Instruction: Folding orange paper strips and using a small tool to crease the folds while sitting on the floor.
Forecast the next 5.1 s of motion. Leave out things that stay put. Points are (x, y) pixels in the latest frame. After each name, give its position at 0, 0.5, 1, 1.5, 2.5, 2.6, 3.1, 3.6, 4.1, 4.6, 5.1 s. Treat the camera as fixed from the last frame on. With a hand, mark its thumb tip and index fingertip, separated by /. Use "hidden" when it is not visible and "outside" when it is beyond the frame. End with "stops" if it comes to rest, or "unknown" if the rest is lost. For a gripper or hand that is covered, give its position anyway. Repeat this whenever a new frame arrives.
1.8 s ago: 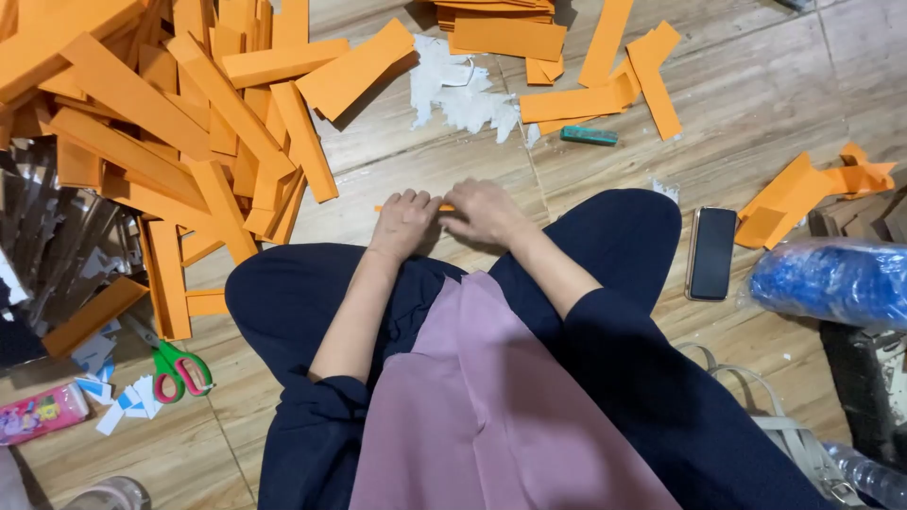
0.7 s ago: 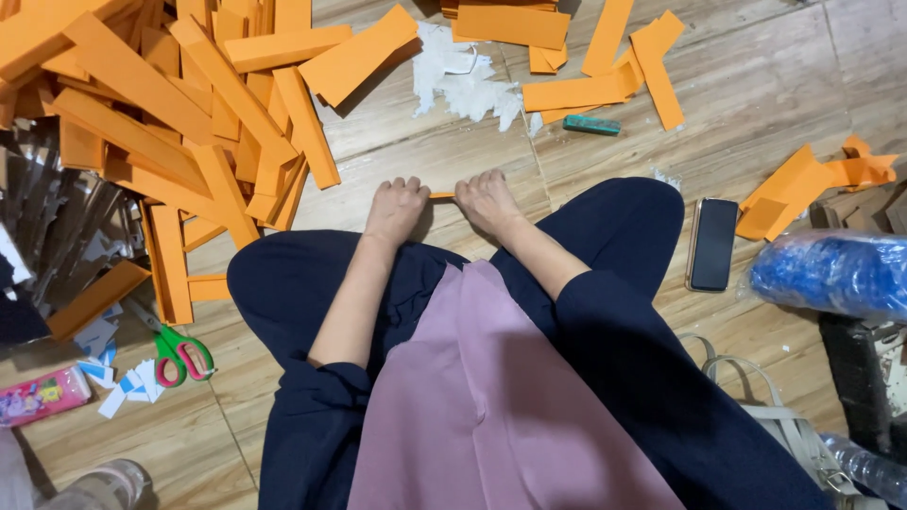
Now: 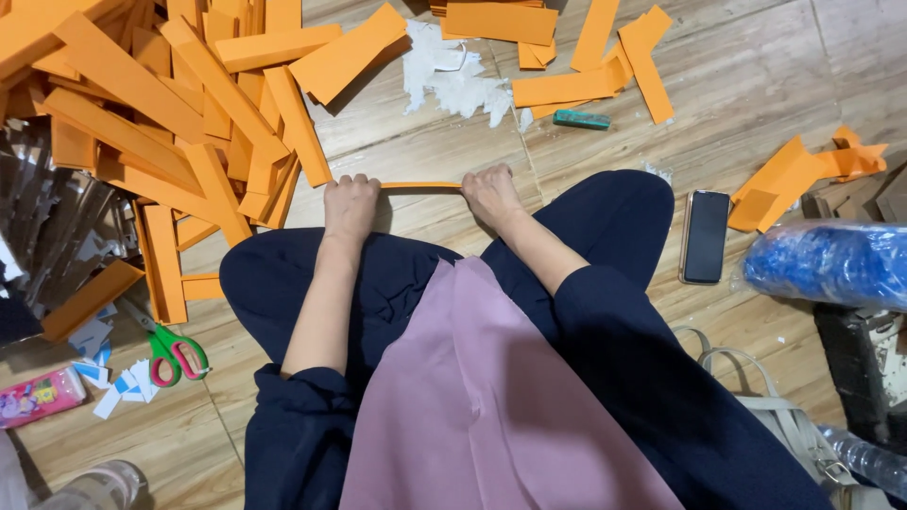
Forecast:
folded orange paper strip: (421, 186) (421, 173) (411, 182) (248, 67) hidden hidden hidden hidden hidden hidden hidden
orange paper strip: (349, 52) (349, 52) (349, 52) (349, 52) (356, 44) (357, 42) (354, 43) (413, 108) (438, 155) (440, 162) (428, 167)
left hand: (367, 191)/(370, 192) (375, 186)/(361, 169) (382, 180)/(381, 189) (252, 115)/(254, 120) (328, 67)/(326, 69) (324, 75)/(326, 74) (329, 77)/(326, 68) (372, 130)/(379, 118) (431, 201)/(386, 123) (403, 181)/(405, 158) (368, 96)/(357, 76)
right hand: (476, 186)/(479, 189) (480, 182)/(483, 187) (471, 185)/(472, 183) (476, 178)/(484, 181) (449, 163)/(459, 174) (446, 162)/(456, 173) (443, 162)/(459, 177) (509, 82)/(464, 128) (468, 155)/(471, 136) (466, 160)/(463, 144) (459, 164)/(455, 156)

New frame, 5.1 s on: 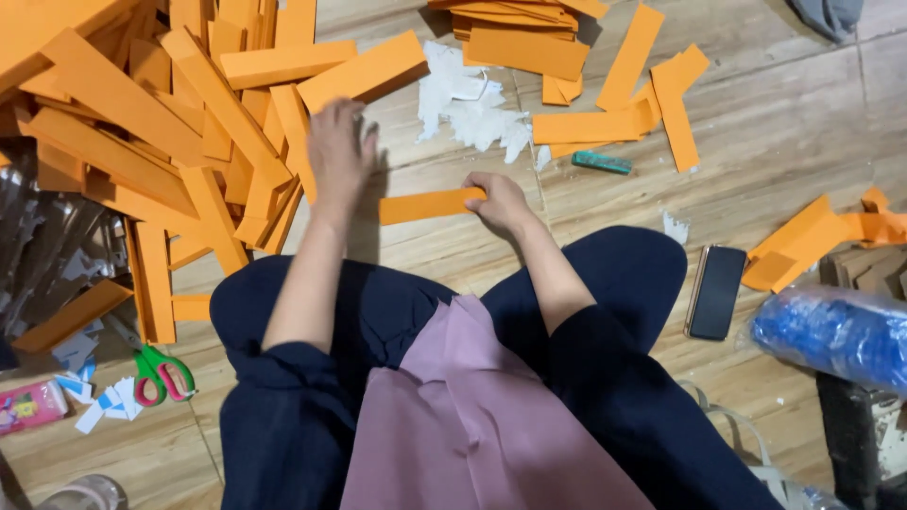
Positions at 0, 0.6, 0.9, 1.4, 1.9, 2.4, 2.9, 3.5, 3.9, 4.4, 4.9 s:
orange paper strip: (434, 205) (428, 192) (429, 193) (436, 160) (448, 223) (447, 218) (436, 215) (443, 196) (443, 201) (447, 222) (455, 210)
orange paper strip: (363, 71) (368, 69) (370, 69) (375, 105) (429, 232) (438, 242) (434, 212) (441, 195) (441, 199) (445, 217) (454, 206)
left hand: (376, 132)/(365, 111) (330, 106)/(331, 99) (332, 107)/(331, 96) (325, 110)/(327, 119) (415, 217)/(408, 229) (413, 228)/(405, 242) (395, 230)/(392, 180) (402, 206)/(401, 199) (401, 207)/(405, 203) (418, 234)/(427, 217) (416, 210)/(412, 216)
right hand: (466, 203)/(463, 193) (462, 198)/(462, 191) (464, 198)/(462, 191) (470, 171)/(467, 166) (470, 222)/(464, 217) (464, 241)/(455, 238) (474, 201)/(471, 197) (478, 191)/(476, 175) (478, 193)/(479, 189) (431, 222)/(434, 214) (446, 206)/(445, 205)

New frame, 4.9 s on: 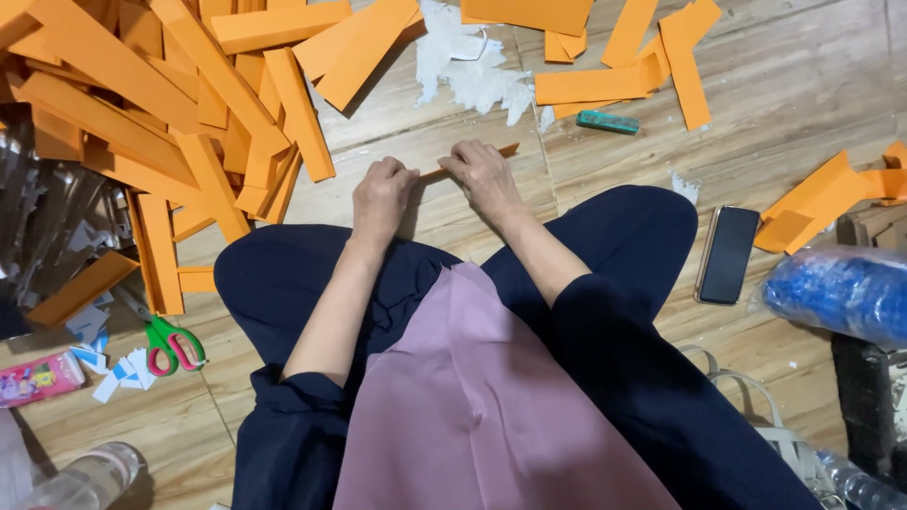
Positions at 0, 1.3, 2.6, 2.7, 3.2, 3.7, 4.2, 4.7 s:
orange paper strip: (453, 169) (449, 157) (442, 156) (444, 156) (432, 159) (439, 156) stops
orange paper strip: (453, 169) (449, 157) (442, 156) (444, 156) (432, 159) (439, 156) stops
left hand: (414, 173)/(411, 180) (407, 180)/(404, 178) (429, 174)/(424, 177) (425, 173)/(421, 175) (451, 164)/(444, 167) (449, 165)/(443, 168) (458, 164)/(444, 168) (460, 167)/(437, 163)
right hand: (445, 167)/(444, 167) (441, 169)/(445, 168) (453, 164)/(459, 165) (453, 162)/(458, 164) (457, 158)/(459, 158) (475, 153)/(479, 152) (476, 154)/(480, 154) (481, 150)/(499, 144)

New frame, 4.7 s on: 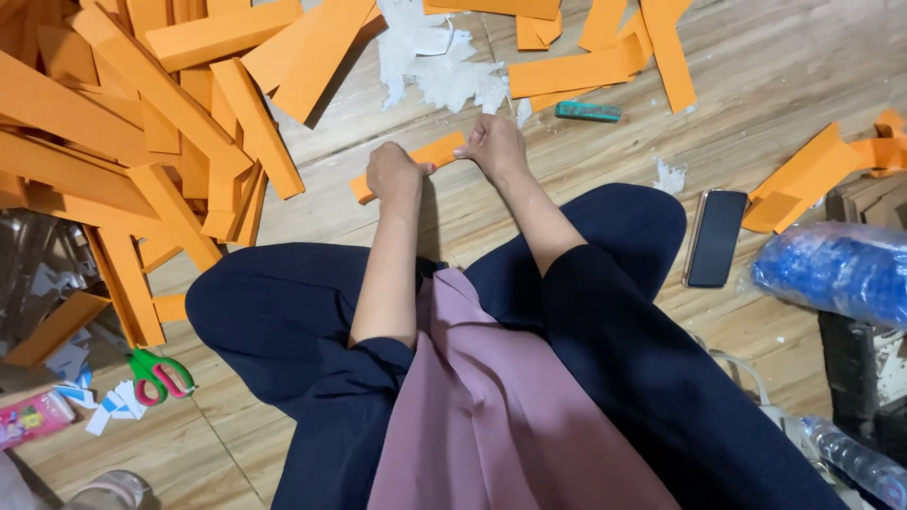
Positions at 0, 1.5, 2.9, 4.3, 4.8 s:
small teal creasing tool: (587, 112) (587, 112) (587, 112) (399, 103) (423, 144)
left hand: (433, 172)/(409, 169) (407, 178)/(412, 160) (431, 182)/(406, 127) (428, 210)/(387, 121) (424, 216)/(387, 120)
right hand: (453, 153)/(472, 145) (448, 179)/(443, 153) (429, 204)/(439, 225) (400, 105)/(397, 103) (421, 152)/(422, 142)

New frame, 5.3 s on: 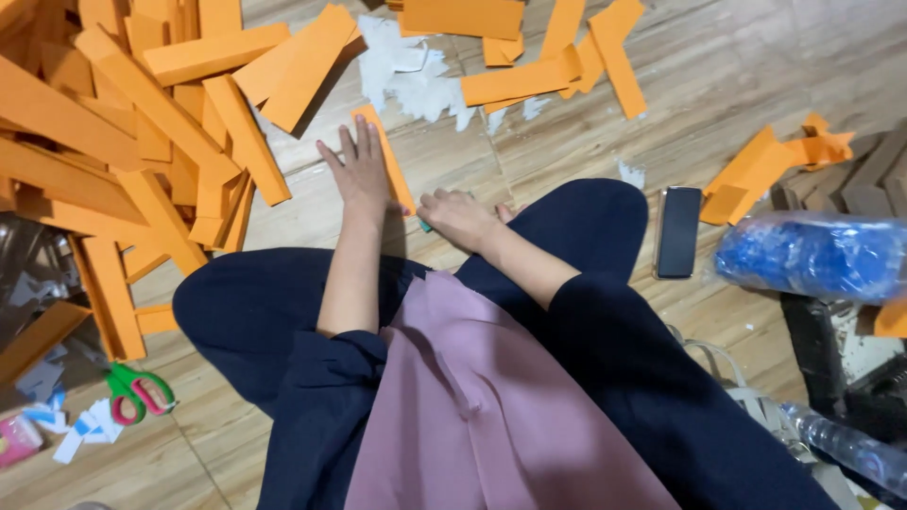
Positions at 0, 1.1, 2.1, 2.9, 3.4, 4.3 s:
small teal creasing tool: (438, 222) (410, 117) (410, 155) (437, 215) (400, 159) (406, 179)
left hand: (401, 217)/(374, 128) (405, 213)/(372, 141) (388, 186)/(372, 137) (365, 197)/(373, 144) (403, 217)/(369, 142) (397, 215)/(367, 139)
right hand: (436, 219)/(427, 216) (392, 133)/(389, 131) (409, 163)/(400, 157) (430, 219)/(429, 208) (403, 165)/(400, 164) (413, 190)/(410, 184)

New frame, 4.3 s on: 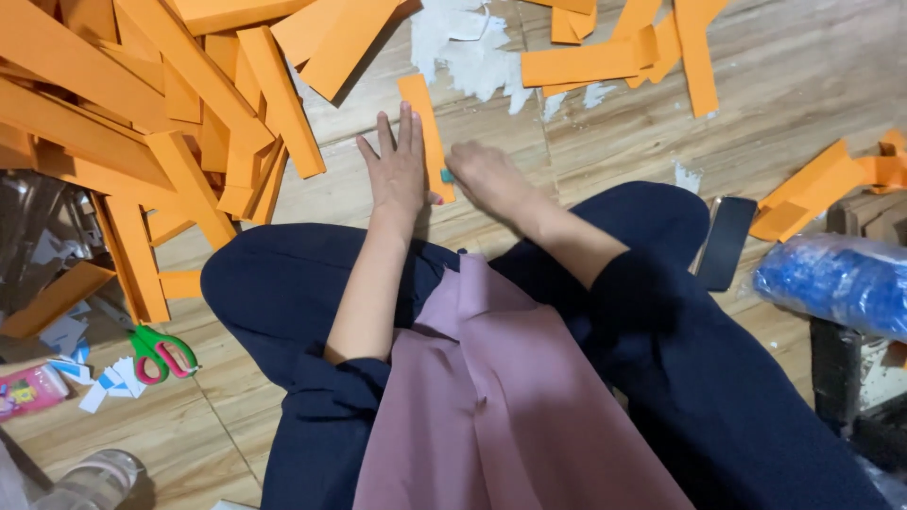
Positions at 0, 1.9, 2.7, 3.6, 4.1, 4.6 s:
small teal creasing tool: (459, 176) (607, 157) stops
orange paper strip with bent end: (584, 62) (587, 60) (499, 76) (378, 137) (391, 141) (388, 145)
orange paper strip: (574, 85) (578, 82) (492, 98) (373, 156) (381, 154) (381, 161)
right hand: (458, 179)/(456, 172) (579, 92)/(586, 62) (518, 71)/(518, 61) (434, 169)/(438, 166) (466, 122)/(451, 128) (437, 148)/(433, 157)

